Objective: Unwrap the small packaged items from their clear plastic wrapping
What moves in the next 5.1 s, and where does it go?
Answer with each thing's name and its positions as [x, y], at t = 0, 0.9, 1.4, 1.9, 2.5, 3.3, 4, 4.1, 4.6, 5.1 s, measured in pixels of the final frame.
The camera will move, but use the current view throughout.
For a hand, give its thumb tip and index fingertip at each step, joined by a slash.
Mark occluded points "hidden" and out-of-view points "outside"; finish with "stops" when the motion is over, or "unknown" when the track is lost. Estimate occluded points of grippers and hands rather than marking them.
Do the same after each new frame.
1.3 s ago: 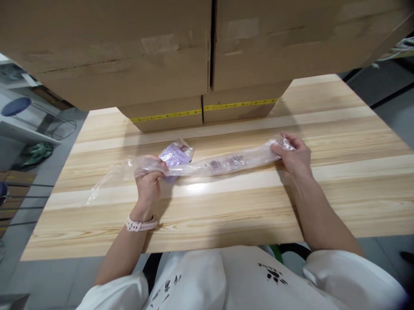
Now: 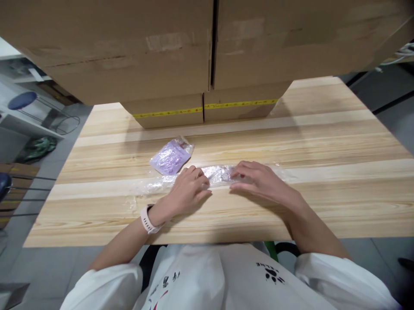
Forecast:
clear plastic wrap sheet: [217, 177] [218, 175] [219, 175] [218, 175] [218, 184] [219, 181] [220, 178] [218, 180] [211, 183] [229, 178]
small purple-and-white wrapped candies: [221, 175] [222, 174] [222, 173] [221, 176] [222, 193] [225, 194] [224, 189] [223, 194] [232, 192] [236, 196]
left hand: [209, 186]/[207, 186] [198, 175]/[199, 168] [190, 182]/[202, 181] [203, 180]/[203, 170] [211, 210]/[210, 200] [212, 201]/[212, 179] [205, 191]/[210, 192] [209, 207]/[213, 200] [225, 207]/[236, 197] [231, 211]/[237, 198]
right hand: [230, 184]/[230, 178] [237, 172]/[237, 166] [245, 174]/[240, 176] [234, 179]/[228, 168] [239, 203]/[234, 197] [241, 179]/[238, 184] [238, 192]/[233, 190] [238, 209]/[233, 203] [233, 171]/[232, 171] [251, 157]/[247, 150]

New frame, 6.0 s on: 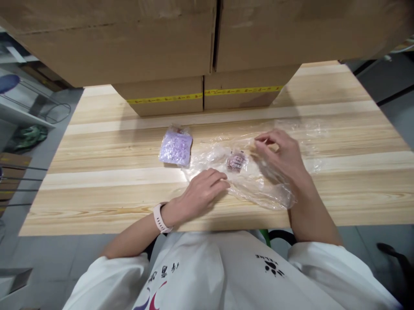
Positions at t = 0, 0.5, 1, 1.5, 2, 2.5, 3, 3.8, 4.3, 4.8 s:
clear plastic wrap sheet: [243, 168] [247, 166] [228, 160] [233, 161] [220, 170] [220, 170] [219, 174] [223, 172] [247, 181] [240, 155]
small purple-and-white wrapped candies: [237, 161] [242, 162] [246, 164] [244, 163] [239, 169] [254, 158] [236, 171] [237, 181] [292, 181] hidden
left hand: [222, 189]/[229, 189] [200, 155]/[209, 140] [165, 113]/[166, 115] [222, 173]/[223, 171] [163, 177]/[167, 173] [206, 204]/[203, 203] [215, 179]/[220, 172] [216, 168]/[217, 174] [231, 111]/[227, 122] [233, 122]/[238, 131]
right hand: [258, 143]/[255, 143] [238, 175]/[233, 161] [243, 174]/[238, 162] [241, 174]/[232, 156] [236, 180]/[227, 163] [250, 161]/[245, 156] [236, 181]/[227, 162] [237, 194]/[227, 182] [302, 190]/[278, 178] [237, 155]/[234, 143]

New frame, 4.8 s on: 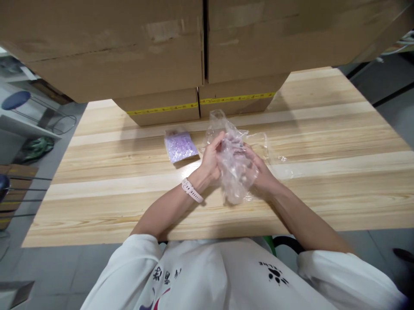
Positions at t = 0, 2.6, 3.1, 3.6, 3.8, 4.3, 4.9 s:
purple packet with gold snack bar: [182, 148] [182, 148] [182, 148] [182, 148] [182, 148] [180, 144] [207, 167]
clear plastic wrap sheet: [180, 145] [180, 145] [180, 145] [180, 145] [180, 145] [182, 144] [207, 167]
left hand: [227, 130]/[232, 138] [248, 171]/[255, 164] [249, 173]/[256, 166] [249, 172]/[256, 167] [240, 170]/[247, 164] [180, 152]/[181, 143] [206, 175]/[197, 148]

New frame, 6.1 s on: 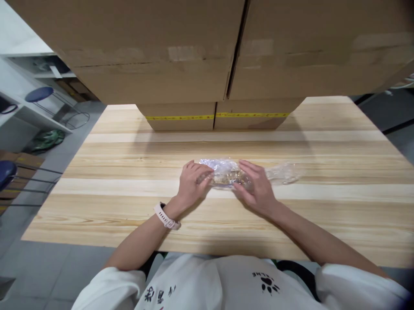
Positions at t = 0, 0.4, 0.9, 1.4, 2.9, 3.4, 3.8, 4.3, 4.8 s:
purple packet with gold snack bar: [222, 173] [218, 172] [217, 171] [220, 170] [220, 175] [218, 175] [224, 176] [227, 191] [214, 207]
clear plastic wrap sheet: [233, 174] [222, 171] [225, 173] [220, 172] [226, 173] [226, 172] [229, 167] [225, 168] [224, 179]
left hand: [211, 174]/[211, 172] [171, 152]/[163, 151] [199, 175]/[205, 165] [191, 166]/[190, 165] [196, 180]/[207, 182] [200, 172]/[203, 161] [220, 180]/[224, 165] [210, 192]/[225, 189] [208, 199]/[211, 183]
right hand: [241, 181]/[241, 165] [231, 182]/[225, 172] [230, 187]/[224, 172] [256, 174]/[250, 176] [239, 186]/[237, 183] [248, 172]/[244, 166] [243, 178]/[238, 172] [242, 201]/[230, 194] [239, 194]/[232, 187]

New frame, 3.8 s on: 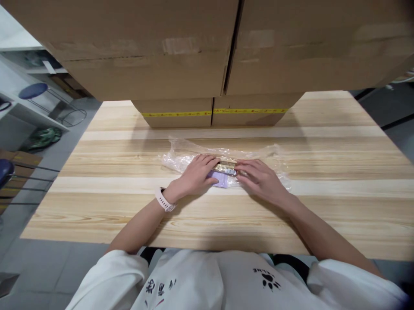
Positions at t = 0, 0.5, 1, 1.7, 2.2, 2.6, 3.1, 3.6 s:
purple packet with gold snack bar: [222, 173] [224, 188] [211, 204] [206, 203] [200, 203] [198, 198] [204, 199] [220, 179]
clear plastic wrap sheet: [226, 164] [223, 164] [221, 176] [223, 181] [225, 192] [213, 193] [216, 189] [211, 198]
left hand: [218, 177]/[222, 161] [208, 189]/[222, 186] [206, 196]/[208, 180] [195, 186]/[199, 188] [193, 251]/[186, 255] [200, 241]/[195, 245] [203, 239]/[203, 232] [206, 233]/[201, 206]
right hand: [240, 175]/[235, 168] [240, 198]/[227, 190] [236, 191]/[229, 184] [236, 217]/[237, 219] [220, 227]/[210, 226] [209, 206]/[194, 192] [213, 213]/[205, 196] [225, 192]/[214, 176]

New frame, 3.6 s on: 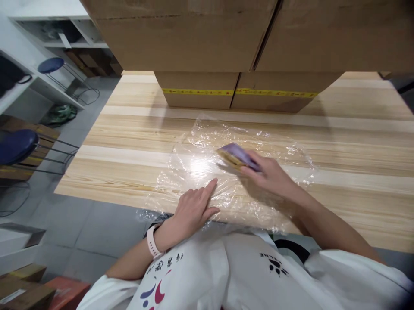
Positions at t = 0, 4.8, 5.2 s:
plastic-wrapped purple packet: hidden [147, 96] [141, 133]
small plastic-wrapped pale packet: hidden [152, 100] [158, 150]
left hand: [217, 207]/[215, 182] [157, 78]/[154, 76] [169, 135]/[171, 128]
right hand: [241, 170]/[231, 154] [130, 145]/[131, 143] [166, 175]/[160, 170]

